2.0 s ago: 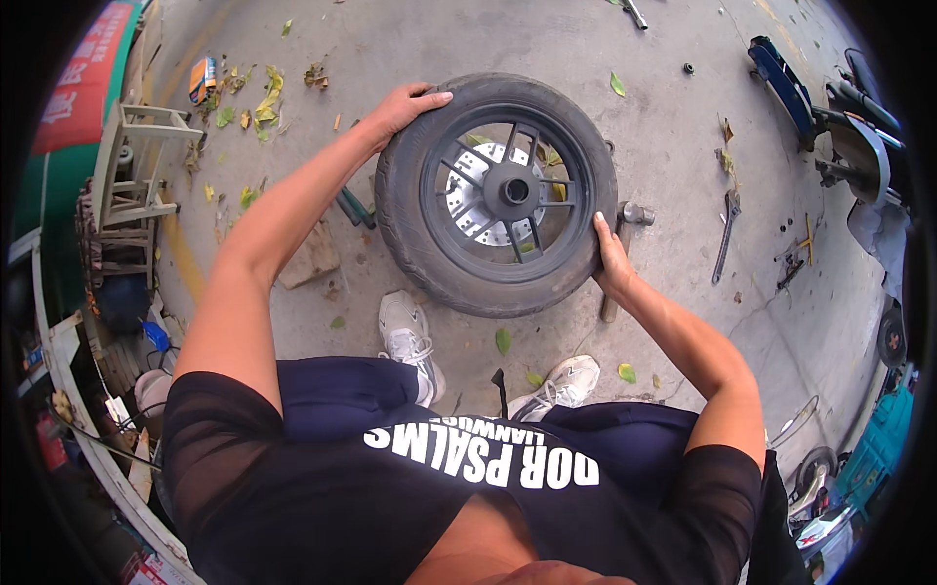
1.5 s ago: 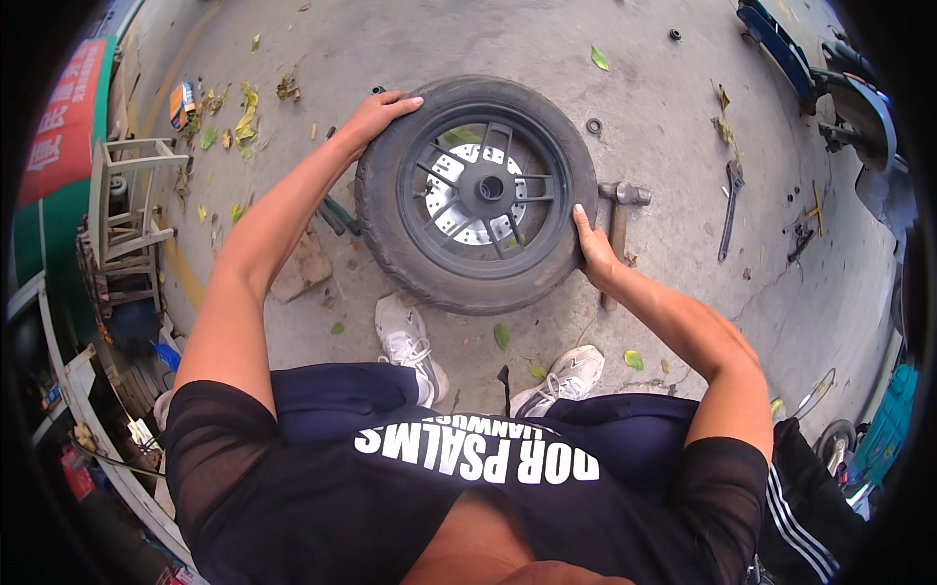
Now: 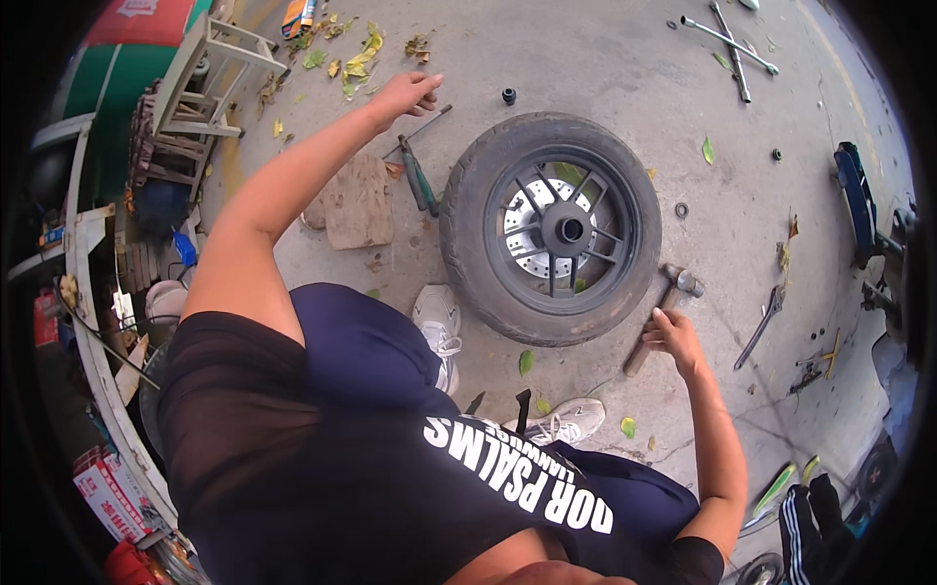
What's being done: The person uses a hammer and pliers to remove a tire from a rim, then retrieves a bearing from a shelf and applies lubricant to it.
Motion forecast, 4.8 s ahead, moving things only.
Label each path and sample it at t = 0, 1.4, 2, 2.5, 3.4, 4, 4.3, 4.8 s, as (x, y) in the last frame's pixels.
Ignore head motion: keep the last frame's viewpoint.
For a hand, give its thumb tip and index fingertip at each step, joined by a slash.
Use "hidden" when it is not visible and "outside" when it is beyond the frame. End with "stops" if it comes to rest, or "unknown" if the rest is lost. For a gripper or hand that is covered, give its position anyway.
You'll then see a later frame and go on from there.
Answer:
ball-peen hammer with wooden handle: (660, 310) (667, 308) (676, 313) (684, 312) (670, 259) (681, 260) (671, 267) (672, 275)
green-handled pliers: (417, 175) (454, 153) (528, 190) (532, 218) (538, 222) (546, 225) stops
thin metal punch rod: (420, 130) (514, 146) (583, 215) (587, 227) (596, 229) (599, 231) (597, 225) (595, 234)
left hand: (444, 89)/(440, 97) (423, 188)/(435, 150) (481, 186)/(512, 151) (489, 223)/(511, 184) (494, 230)/(505, 200) (501, 227)/(514, 200) stops
right hand: (655, 309)/(651, 315) (653, 325)/(668, 324) (667, 328)/(679, 326) (678, 328)/(688, 327) (673, 269)/(670, 296) (677, 249)/(666, 275) (667, 262)/(665, 293) (682, 277)/(679, 285)

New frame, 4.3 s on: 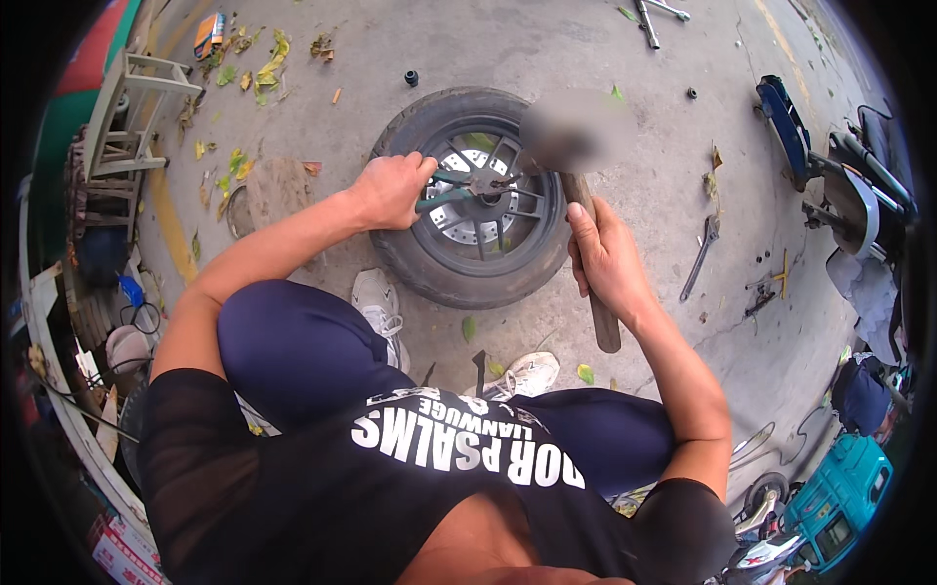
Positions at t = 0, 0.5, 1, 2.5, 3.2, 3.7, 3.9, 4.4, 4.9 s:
ball-peen hammer with wooden handle: (581, 208) (582, 215) (582, 241) (705, 264) (638, 211) (589, 227) (618, 214) (636, 213) (582, 198)
right hand: (573, 203)/(579, 233) (589, 213)/(591, 223) (567, 252)/(581, 258) (663, 272)/(640, 247) (624, 237)/(607, 241) (584, 233)/(580, 249) (614, 237)/(603, 239) (629, 220)/(613, 233) (576, 205)/(589, 220)

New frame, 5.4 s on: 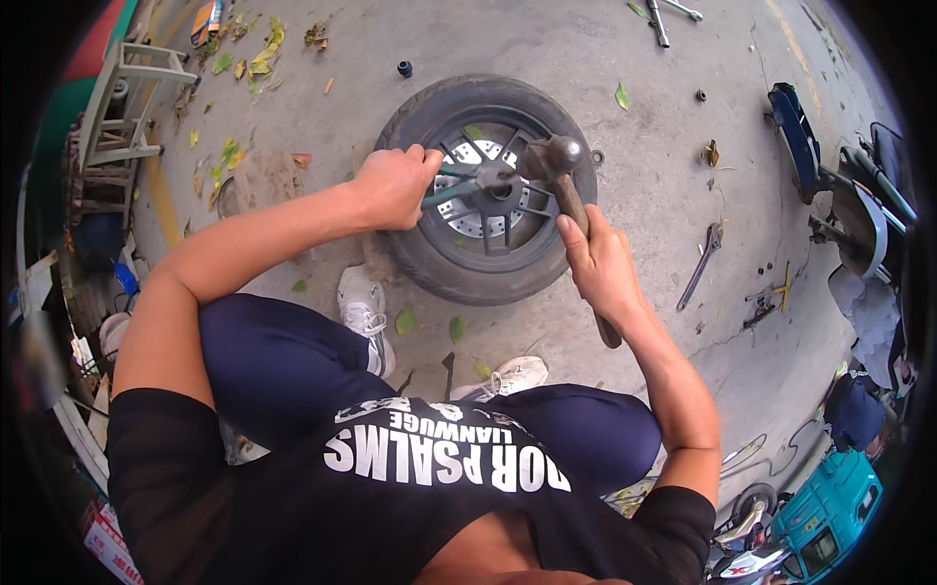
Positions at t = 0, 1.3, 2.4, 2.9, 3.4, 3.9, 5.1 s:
scooter wheel with black tire and brake disc: (485, 190) (463, 193) stops
ball-peen hammer with wooden handle: (572, 209) (586, 216) (587, 236) (551, 247) (569, 246) (602, 237) (591, 220)
green-handled pliers: (463, 181) (344, 122) (418, 193) (440, 186) (440, 194) (431, 186) (427, 185)
thin metal punch rod: (507, 175) (385, 70) (462, 195) (484, 186) (492, 192) (477, 184) (473, 175)
left hand: (409, 193)/(423, 159) (353, 155)/(356, 145) (366, 192)/(388, 162) (380, 199)/(404, 165) (386, 203)/(409, 174) (373, 198)/(394, 167) (376, 210)/(384, 177)
right hand: (586, 210)/(591, 216) (574, 206)/(574, 208) (570, 238)/(574, 247) (542, 255)/(553, 260) (560, 252)/(556, 263) (592, 263)/(573, 263) (588, 219)/(581, 244)

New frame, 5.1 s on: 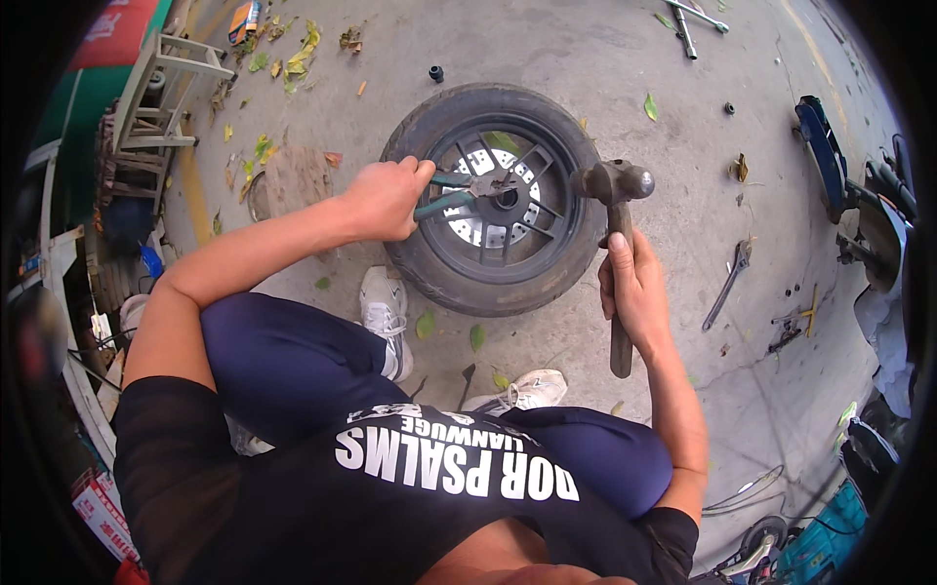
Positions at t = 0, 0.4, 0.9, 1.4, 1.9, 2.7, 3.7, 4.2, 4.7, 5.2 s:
ball-peen hammer with wooden handle: (619, 234) (574, 194) (591, 164) (648, 112) (669, 165) (580, 218) (595, 252) (592, 259) (600, 251) (593, 250)
green-handled pliers: (458, 190) (465, 190) (462, 191) (458, 192) (468, 187) (478, 199) (486, 197) (491, 196) (488, 198) (475, 187)
thin metal punch rod: (505, 184) (513, 180) (508, 184) (503, 187) (512, 184) (525, 197) (531, 200) (533, 200) (528, 202) (519, 188)
left hand: (406, 211)/(416, 179) (414, 210)/(427, 176) (414, 213)/(430, 179) (406, 211)/(426, 177) (415, 202)/(431, 170) (424, 207)/(442, 175) (421, 199)/(451, 168) (427, 193)/(454, 167) (424, 196)/(451, 166) (416, 203)/(441, 170)
right hand: (615, 232)/(608, 258) (568, 192)/(585, 224) (596, 172)/(598, 203) (642, 163)/(617, 183) (664, 183)/(633, 195) (580, 221)/(593, 236) (586, 259)/(588, 274) (600, 282)/(599, 274) (598, 248)/(589, 263) (581, 275)/(583, 276)

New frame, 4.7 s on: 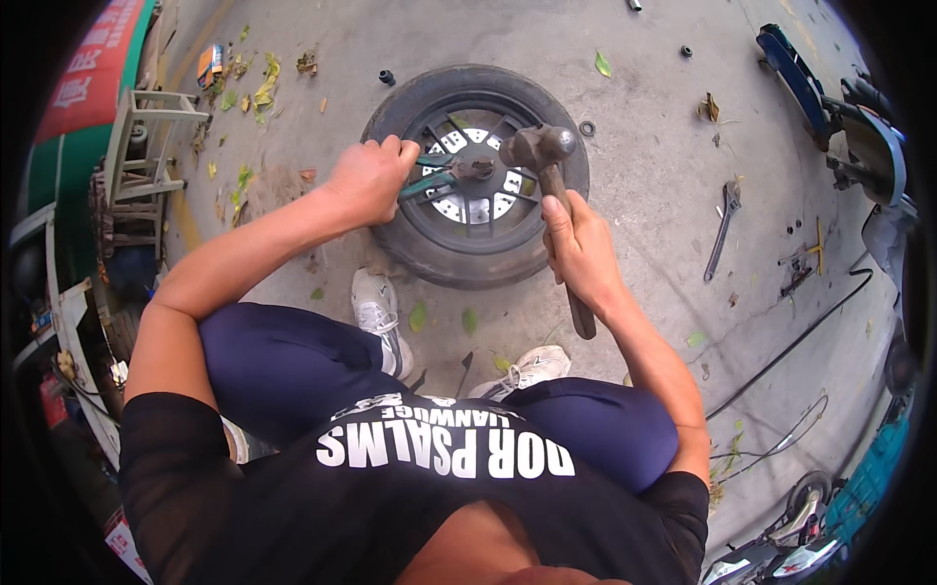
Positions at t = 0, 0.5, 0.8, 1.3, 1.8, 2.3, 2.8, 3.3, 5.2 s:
ball-peen hammer with wooden handle: (555, 197) (551, 200) (616, 177) (633, 265) (625, 267) (628, 274) (622, 282) (622, 282) (665, 255)
green-handled pliers: (441, 173) (430, 166) (441, 174) (374, 140) (316, 119) (308, 173) (325, 174) (328, 183) (328, 183)
thin metal punch rod: (482, 168) (473, 159) (480, 167) (432, 120) (383, 62) (325, 118) (333, 130) stops
left hand: (386, 185)/(405, 151) (381, 195)/(399, 158) (373, 195)/(397, 148) (341, 179)/(343, 147) (322, 156)/(338, 145) (326, 177)/(331, 179) (329, 174)/(327, 181) (392, 156)/(389, 157) (402, 145)/(394, 158)
right hand: (552, 195)/(553, 216) (543, 227)/(551, 231) (609, 178)/(598, 196) (622, 256)/(630, 268) (616, 272)/(634, 275) (629, 279)/(644, 272) (585, 176)/(605, 181) (570, 179)/(582, 195) (655, 259)/(668, 263)

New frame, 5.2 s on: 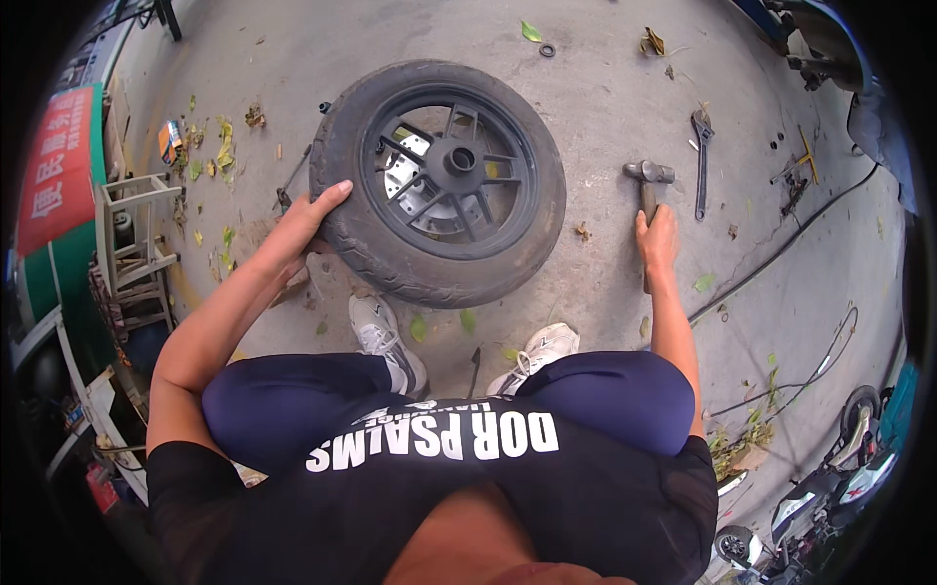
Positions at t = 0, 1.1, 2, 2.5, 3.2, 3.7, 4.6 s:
scooter wheel with black tire and brake disc: (439, 181) (502, 69) (531, 19) (584, 162) (544, 194) (534, 183) (553, 183)
ball-peen hammer with wooden handle: (649, 208) (673, 169) stops
left hand: (345, 180)/(348, 192) (375, 30)/(386, 36) (453, 17)/outside (439, 121)/(478, 132) (439, 162)/(455, 166) (435, 164)/(446, 165) (425, 195)/(422, 185)
right hand: (640, 214)/(654, 215) (562, 38)/outside outside (741, 127)/(709, 125) (641, 224)/(640, 209) (627, 218)/(631, 204) (652, 194)/(657, 186)

